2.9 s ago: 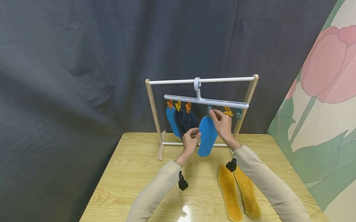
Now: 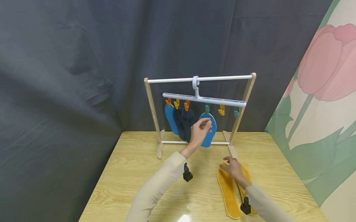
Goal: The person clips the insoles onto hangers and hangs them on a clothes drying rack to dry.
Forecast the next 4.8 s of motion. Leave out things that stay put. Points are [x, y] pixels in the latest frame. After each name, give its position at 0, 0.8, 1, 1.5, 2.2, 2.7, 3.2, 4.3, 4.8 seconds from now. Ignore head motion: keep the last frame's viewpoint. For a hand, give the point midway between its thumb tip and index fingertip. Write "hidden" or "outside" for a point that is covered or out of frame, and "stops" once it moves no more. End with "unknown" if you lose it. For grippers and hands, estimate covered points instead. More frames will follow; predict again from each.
yellow insole: [229, 191] [228, 190] [228, 190] [228, 192] [225, 191] [224, 187] [225, 182] [223, 164] [222, 157]
left hand: [215, 121] [221, 111] stops
right hand: [227, 163] [229, 170] [229, 171] [229, 171] [226, 170] [225, 167] [226, 162] [227, 149] [227, 143]

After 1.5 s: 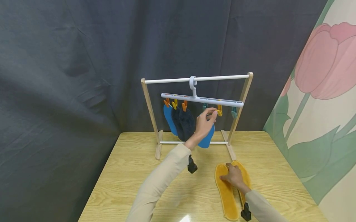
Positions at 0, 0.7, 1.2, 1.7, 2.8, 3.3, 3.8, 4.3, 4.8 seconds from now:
yellow insole: [226, 191] [224, 191] [223, 187] [223, 182] [221, 164] [220, 157] [218, 152] [216, 150] [216, 148]
right hand: [228, 171] [225, 169] [224, 166] [225, 162] [226, 149] [225, 142] [223, 138] [223, 135] [223, 133]

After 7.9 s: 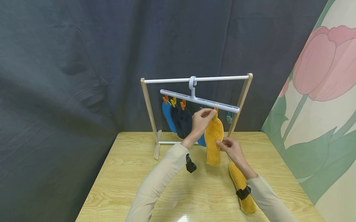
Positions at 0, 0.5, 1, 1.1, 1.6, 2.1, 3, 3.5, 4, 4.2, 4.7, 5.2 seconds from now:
yellow insole: [241, 186] [241, 186] [241, 186] [241, 186] [241, 186] [241, 186] [244, 189] [241, 190] [239, 189] [238, 189] [236, 184] [232, 175]
left hand: [219, 111] [217, 110] [216, 111] [216, 111] [224, 115] [232, 118] stops
right hand: [221, 142] [222, 145] [224, 148] [225, 149] [232, 156] [238, 165] [242, 174] [242, 173] [244, 170] [242, 169] [240, 165] [239, 159]

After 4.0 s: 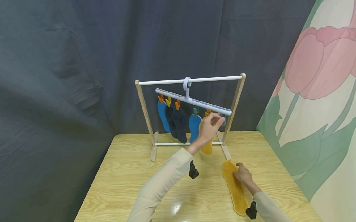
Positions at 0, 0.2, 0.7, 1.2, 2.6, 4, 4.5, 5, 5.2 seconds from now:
yellow insole: [235, 188] [234, 188] [232, 183] [228, 174] [219, 156] [219, 154] [220, 153] stops
right hand: [240, 169] [238, 168] [236, 164] [234, 158] [230, 146] [231, 143] stops

